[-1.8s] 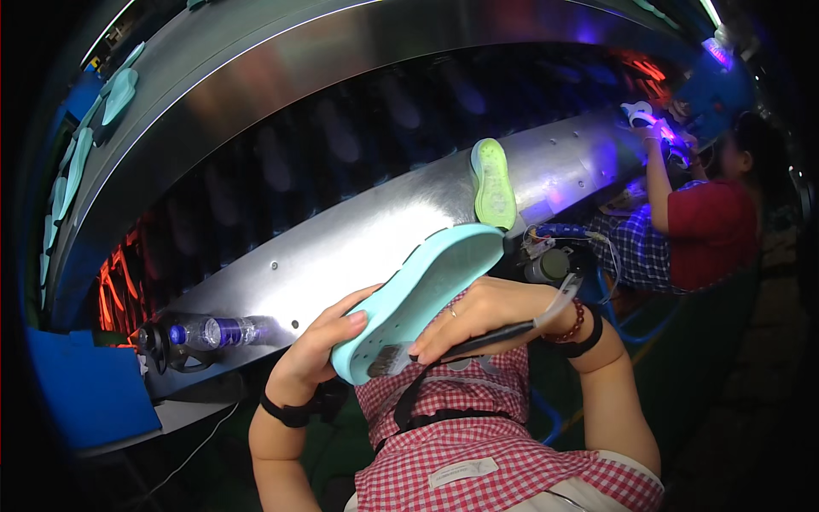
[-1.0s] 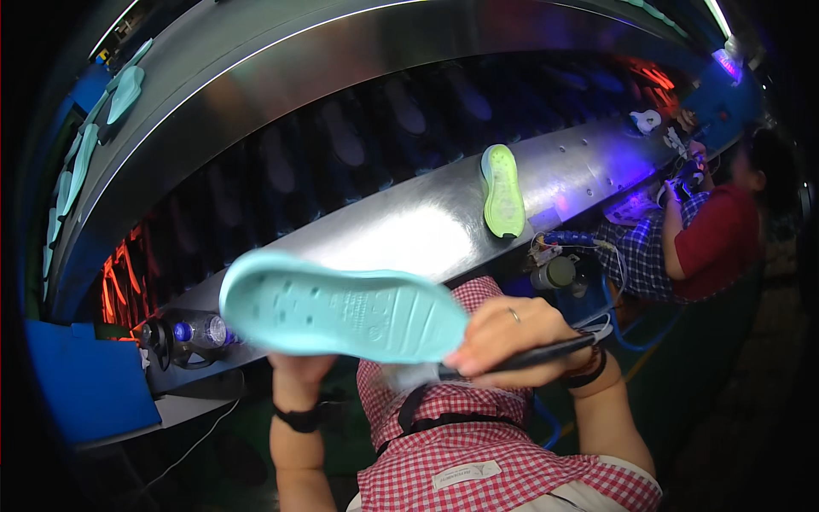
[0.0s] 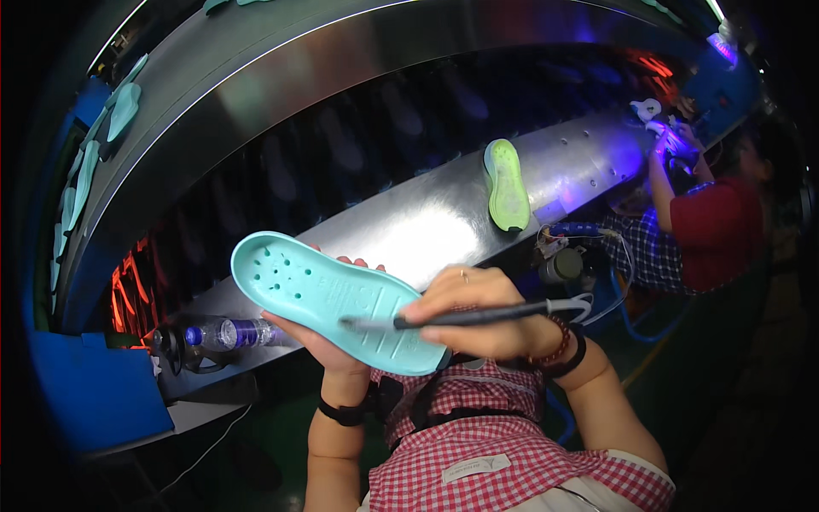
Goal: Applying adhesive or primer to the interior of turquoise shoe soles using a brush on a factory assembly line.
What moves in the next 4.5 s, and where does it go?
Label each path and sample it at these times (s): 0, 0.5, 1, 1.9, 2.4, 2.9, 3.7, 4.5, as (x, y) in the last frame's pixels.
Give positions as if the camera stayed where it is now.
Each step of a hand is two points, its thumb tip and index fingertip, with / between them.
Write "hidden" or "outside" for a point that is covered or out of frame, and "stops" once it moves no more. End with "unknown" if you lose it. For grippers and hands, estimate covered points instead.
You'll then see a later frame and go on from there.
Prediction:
turquoise shoe sole: (335, 303) (298, 295) (329, 233) (413, 246) (422, 296) (391, 280) (404, 265) (393, 269)
black-handled glue brush with tube: (448, 317) (469, 343) (445, 339) (456, 338) (487, 323) (502, 301) (453, 308) (423, 271)
left hand: (262, 317)/(316, 248) (221, 331)/(273, 246) (277, 312)/(329, 253) (333, 277)/(368, 256) (368, 302)/(393, 293) (342, 297)/(371, 286) (356, 291)/(392, 275) (366, 282)/(389, 268)
right hand: (428, 338)/(412, 313) (458, 370)/(438, 357) (432, 359)/(415, 342) (451, 347)/(431, 340) (486, 329)/(458, 335) (501, 322)/(473, 307) (453, 315)/(440, 304) (413, 277)/(408, 252)

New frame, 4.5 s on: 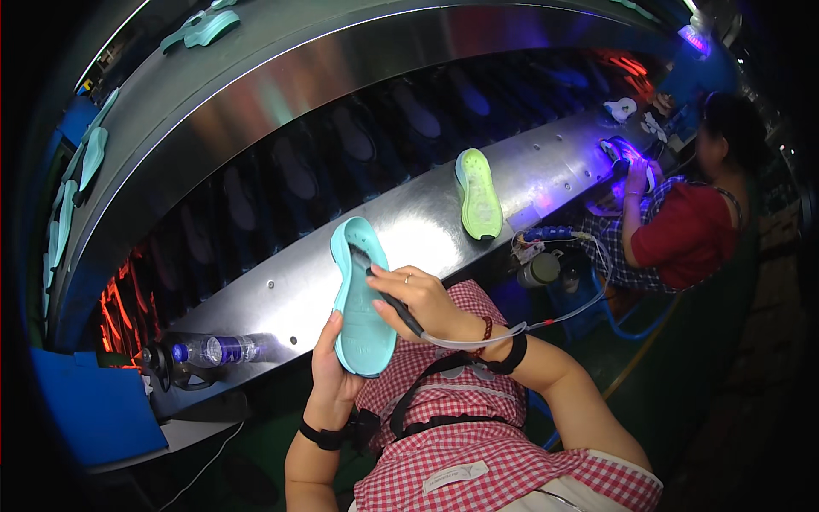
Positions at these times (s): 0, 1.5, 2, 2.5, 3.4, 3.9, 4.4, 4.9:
turquoise shoe sole: (361, 297) (382, 284) (371, 284) (365, 291) (166, 163) (141, 133) (129, 116) (129, 116)
turquoise shoe sole: hidden hidden hidden hidden (195, 26) (195, 26) (177, 40) (164, 132)
black-handled glue brush with tube: (389, 298) (413, 352) (407, 322) (437, 255) (487, 236) (485, 228) (480, 231) (474, 211)
left hand: (335, 311)/(357, 295) (334, 309)/(368, 295) (321, 307)/(358, 296) (325, 309)/(359, 296) (112, 213)/(162, 171) (143, 46)/(152, 52) (187, 76)/(170, 60) (129, 198)/(143, 179)
right hand: (380, 304)/(374, 281) (422, 365)/(405, 352) (415, 340)/(399, 326) (433, 250)/(418, 244) (504, 229)/(481, 225) (484, 235)/(478, 219) (480, 234)/(475, 224) (477, 211)/(470, 202)

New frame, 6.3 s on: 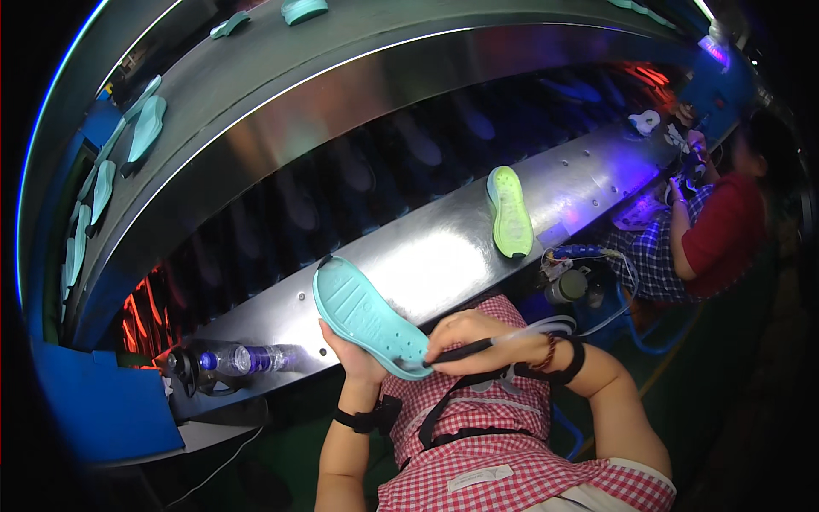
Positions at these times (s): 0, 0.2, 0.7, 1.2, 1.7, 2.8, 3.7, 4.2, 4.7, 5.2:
turquoise shoe sole: (371, 320) (395, 331) (357, 324) (314, 326) (317, 311) (415, 333) (376, 334) (354, 331) (315, 322) (312, 272)
black-handled glue brush with tube: (448, 356) (447, 300) (451, 358) (450, 354) (447, 327) (473, 340) (445, 316) (435, 327) (458, 355) (432, 319)
left hand: (321, 318)/(366, 291) (340, 321)/(392, 295) (306, 331)/(355, 292) (258, 355)/(298, 285) (251, 345)/(296, 275) (360, 342)/(396, 325) (310, 322)/(373, 286) (281, 335)/(343, 285) (242, 342)/(290, 279) (271, 324)/(318, 272)
right hand: (444, 368)/(431, 359) (427, 321)/(416, 306) (439, 381)/(421, 368) (441, 368)/(428, 355) (444, 348)/(430, 331) (479, 364)/(459, 360) (429, 330)/(420, 317) (416, 343)/(405, 323) (451, 379)/(430, 366) (432, 326)/(414, 313)

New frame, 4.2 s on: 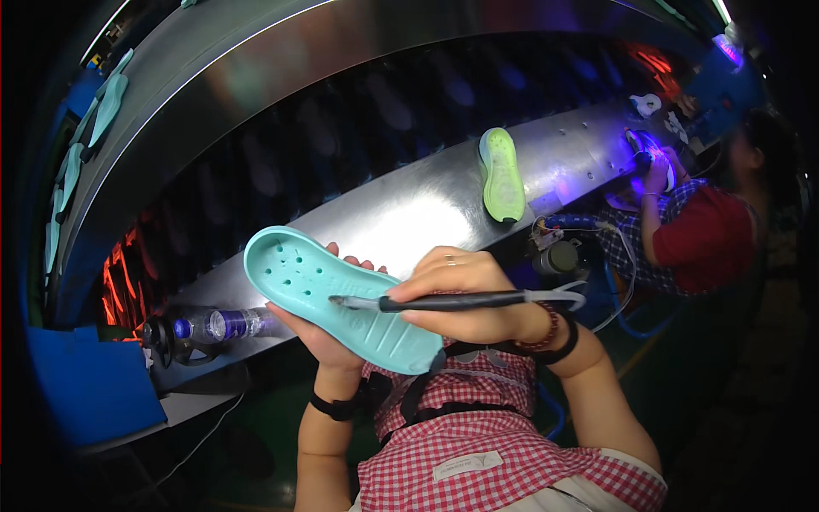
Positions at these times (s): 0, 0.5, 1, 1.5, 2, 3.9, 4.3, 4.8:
turquoise shoe sole: (343, 301) (301, 293) (297, 239) (297, 222) (337, 216) (378, 259) stops
black-handled glue brush with tube: (433, 302) (457, 335) (429, 292) (437, 315) (451, 342) (424, 329) (419, 331) (419, 320)
left hand: (265, 306)/(333, 249) (223, 316)/(274, 244) (253, 297)/(304, 236) (258, 283)/(309, 229) (275, 256)/(334, 226) (332, 280)/(369, 268) stops
right hand: (411, 318)/(400, 296) (449, 360)/(427, 346) (430, 300)/(410, 284) (423, 341)/(401, 324) (442, 370)/(424, 356) (426, 338)/(412, 325) (423, 345)/(411, 333) (425, 334)/(416, 322)

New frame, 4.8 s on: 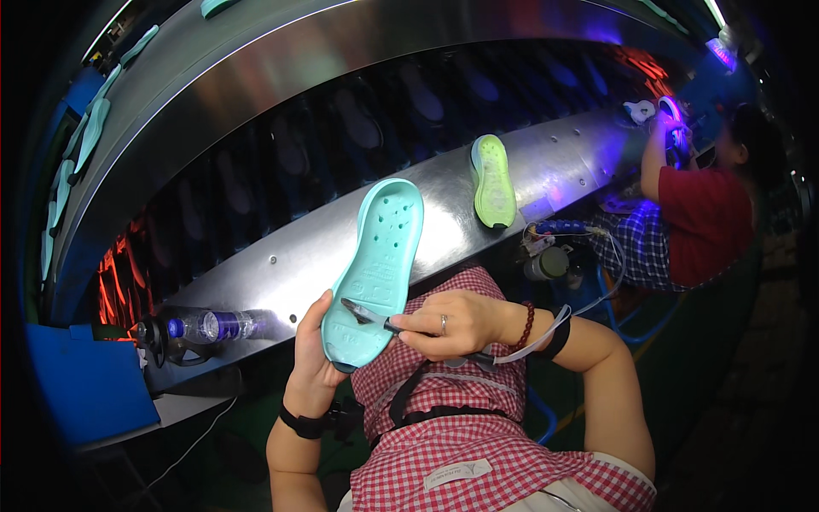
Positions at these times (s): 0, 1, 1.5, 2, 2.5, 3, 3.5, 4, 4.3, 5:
turquoise shoe sole: (375, 274) (368, 278) (361, 276) (359, 273) (347, 259) (266, 214) (125, 73) stops
turquoise shoe sole: (219, 5) (219, 5) (219, 5) (219, 5) (219, 5) (219, 5) (219, 5) (198, 4) (198, 18) (330, 274)
black-handled glue brush with tube: (415, 332) (421, 308) (428, 282) (423, 262) (382, 282) (487, 220) (483, 224) (471, 236) (475, 226) (430, 247)
left hand: (327, 291)/(365, 281) (318, 292)/(358, 284) (318, 288)/(360, 280) (319, 288)/(358, 276) (322, 275)/(345, 262) (206, 271)/(259, 239) (124, 49)/(139, 66) (186, 47)/(173, 18) (187, 59)/(172, 49) (296, 282)/(346, 262)
right hand: (421, 344)/(412, 334) (424, 312)/(411, 301) (441, 271)/(422, 270) (414, 268)/(409, 248) (379, 295)/(373, 267) (530, 222)/(495, 208) (503, 226)/(483, 215) (473, 240)/(469, 229) (476, 232)/(474, 219) (433, 250)/(422, 236)

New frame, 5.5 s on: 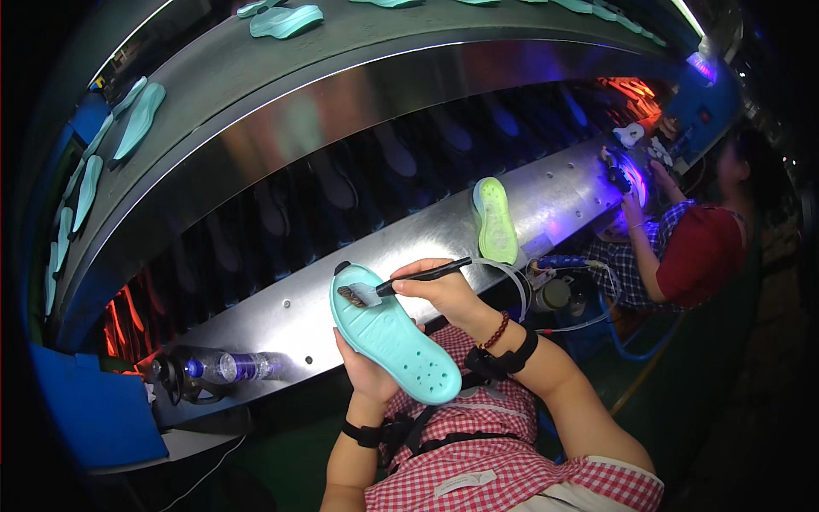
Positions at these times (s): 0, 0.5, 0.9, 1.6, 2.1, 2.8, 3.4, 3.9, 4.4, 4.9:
turquoise shoe sole: (392, 335) (354, 332) (368, 336) (300, 325) (347, 283) (401, 335) (357, 343) (356, 336) (337, 342) (306, 330)
black-handled glue brush with tube: (404, 280) (437, 350) (427, 339) (437, 357) (432, 368) (470, 356) (477, 375) (424, 367) (439, 396) (448, 367)
left hand: (334, 326)/(388, 300) (302, 329)/(346, 303) (304, 336)/(349, 297) (240, 353)/(271, 285) (311, 332)/(356, 303) (342, 347)/(380, 332) (249, 341)/(310, 321) (294, 331)/(344, 295) (260, 349)/(319, 290) (225, 362)/(273, 282)
right hand: (398, 287)/(390, 279) (431, 366)/(414, 353) (411, 354)/(395, 341) (430, 375)/(413, 364) (426, 382)/(412, 370) (470, 383)/(453, 377) (481, 391)/(467, 379) (416, 376)/(410, 364) (426, 413)/(409, 404) (441, 386)/(424, 374)

